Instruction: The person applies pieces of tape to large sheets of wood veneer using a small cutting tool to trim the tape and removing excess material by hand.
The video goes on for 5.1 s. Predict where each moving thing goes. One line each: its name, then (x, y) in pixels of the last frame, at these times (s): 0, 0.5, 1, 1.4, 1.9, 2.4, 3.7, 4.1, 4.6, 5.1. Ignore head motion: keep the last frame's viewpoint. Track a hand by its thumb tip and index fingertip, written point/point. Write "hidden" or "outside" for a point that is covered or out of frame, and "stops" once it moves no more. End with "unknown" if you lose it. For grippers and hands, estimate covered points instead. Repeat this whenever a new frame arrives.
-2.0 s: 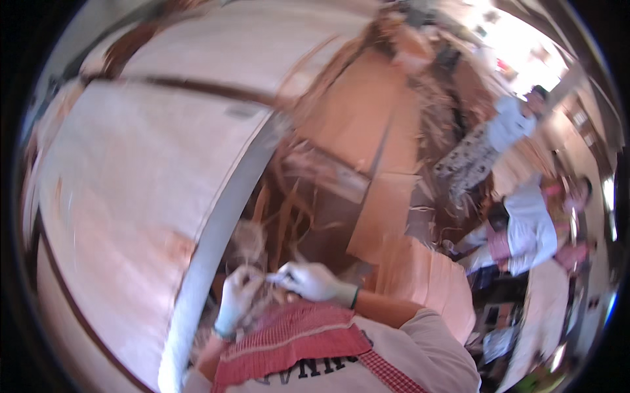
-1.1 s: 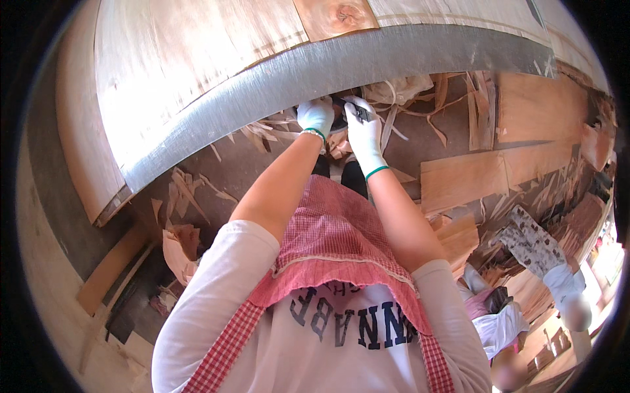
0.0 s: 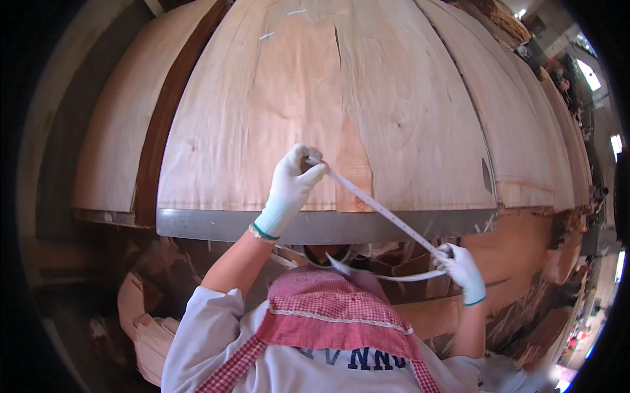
black utility knife: (448, 253) (407, 167) (382, 143) (402, 123) (374, 187) (398, 192) (266, 162) (270, 173) (276, 135) (291, 162)
long white tape strip: (402, 224) (398, 172) (376, 147) (403, 150) (366, 195) (390, 198) (261, 171) (243, 175) (275, 151) (284, 170)
left hand: (324, 167)/(322, 162) (361, 155)/(352, 150) (330, 119)/(323, 111) (333, 123)/(318, 114) (333, 204)/(329, 187) (373, 211)/(371, 192) (249, 197)/(246, 183) (237, 183)/(224, 166) (252, 182)/(244, 167) (263, 143)/(259, 133)
right hand: (436, 257)/(435, 256) (397, 169)/(399, 174) (369, 140)/(371, 144) (385, 124)/(389, 127) (367, 193)/(371, 195) (392, 198)/(396, 200) (262, 168)/(269, 164) (246, 173)/(253, 176) (254, 139)/(264, 142) (272, 152)/(278, 153)

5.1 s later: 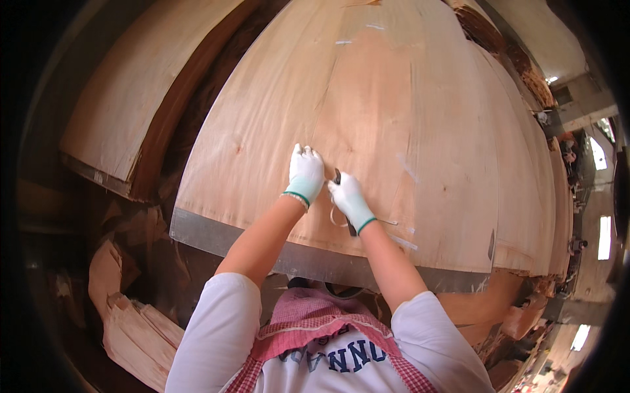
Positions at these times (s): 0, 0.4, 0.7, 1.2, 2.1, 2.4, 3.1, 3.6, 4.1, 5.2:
black utility knife: (343, 196) (486, 241) (266, 310) (223, 151) (217, 39) (262, 16) outside outside (293, 33) (362, 51)
long white tape strip: (332, 201) (485, 215) (212, 252) (206, 107) (224, 22) outside outside outside (314, 31) (350, 47)
left hand: (315, 165)/(311, 151) (220, 229)/(215, 215) (138, 265)/(139, 244) unknown
right hand: (325, 179)/(331, 182) (483, 220)/(485, 216) (232, 292)/(233, 281) (67, 214)/(68, 212) (216, 27)/(218, 29) (261, 8)/(261, 13) outside outside (305, 26)/(301, 30) (359, 48)/(360, 52)

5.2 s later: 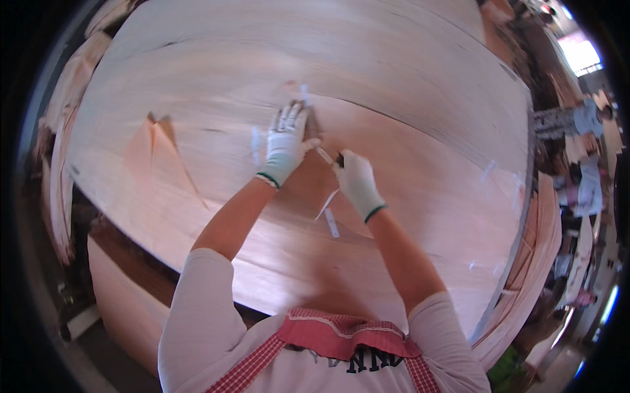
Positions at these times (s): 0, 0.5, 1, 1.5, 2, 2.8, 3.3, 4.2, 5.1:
black utility knife: (340, 160) (423, 145) (442, 169) (438, 273) (404, 292) (436, 269) (472, 264) (478, 325) (496, 286)
long white tape strip: (331, 177) (411, 172) (426, 181) (432, 281) (415, 260) (428, 263) hidden hidden hidden
large patched veneer sheet: (300, 138) (300, 138) (300, 138) (300, 138) (300, 138) (300, 138) (300, 138) (355, 135) (361, 108)
left hand: (315, 141)/(305, 108) (402, 148)/(411, 132) (424, 156)/(437, 147) (438, 264)/(442, 260) (426, 239)/(429, 235) (413, 249)/(425, 230) (439, 265)/(448, 253) (427, 343)/(442, 324) (530, 319)/(520, 318)
right hand: (334, 163)/(342, 162) (415, 142)/(420, 150) (435, 160)/(438, 163) (439, 265)/(442, 259) (412, 269)/(407, 272) (430, 264)/(430, 270) (467, 263)/(465, 265) (475, 324)/(474, 324) (518, 271)/(507, 271)

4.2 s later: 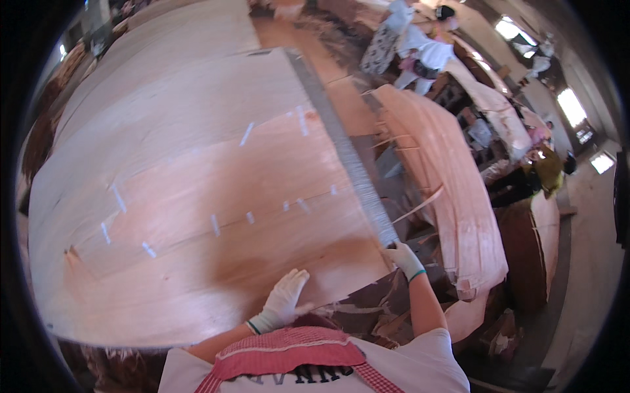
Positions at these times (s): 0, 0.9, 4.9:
black utility knife: (392, 248) (351, 201) (364, 197)
large patched veneer sheet: (172, 192) (155, 173) hidden
left hand: (311, 303)/(305, 274) (237, 174)/(215, 185) unknown
right hand: (384, 249)/(387, 251) (355, 168)/(350, 179) (352, 197)/(347, 195)

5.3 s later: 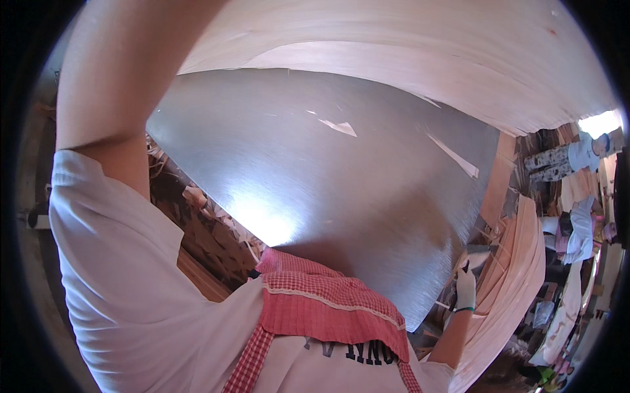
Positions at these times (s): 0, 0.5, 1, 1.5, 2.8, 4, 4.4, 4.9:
black utility knife: (466, 267) (452, 271) (435, 276) (413, 281) (219, 66) (66, 123) (97, 89) (102, 86)
large patched veneer sheet: hidden (314, 115) (288, 100) (226, 95) (210, 11) stops
right hand: (463, 270)/(459, 274) (463, 245)/(458, 249) (466, 321)/(460, 322) (434, 256)/(425, 259) (207, 66)/(221, 60) (71, 113)/(71, 116) (96, 87)/(96, 89) (104, 83)/(103, 85)

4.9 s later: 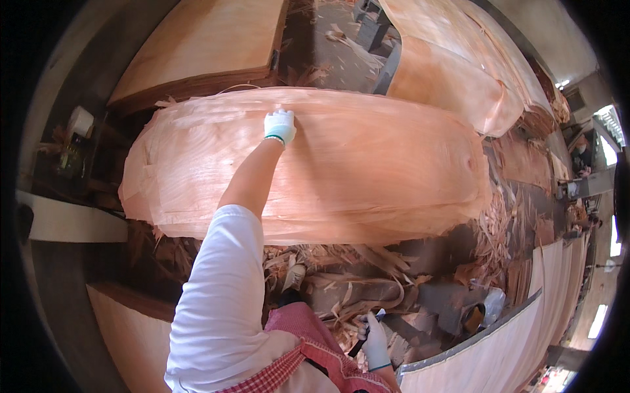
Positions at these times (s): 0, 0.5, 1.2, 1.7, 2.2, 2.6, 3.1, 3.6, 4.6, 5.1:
black utility knife: (366, 334) (365, 315) (442, 171) (542, 241) outside outside outside outside outside outside
long reddish veneer strip: (315, 162) (306, 162) (357, 248) (407, 269) (532, 363) outside outside outside outside (415, 391)
left hand: (290, 124)/(290, 117) (289, 118)/(287, 116) (314, 278)/(328, 271) (398, 304)/(414, 272) (518, 381)/(524, 375) outside outside outside outside (466, 378)/(467, 376)
right hand: (372, 314)/(366, 320) (368, 294)/(361, 299) (435, 167)/(449, 174) (538, 246)/(538, 247) outside outside outside outside outside outside

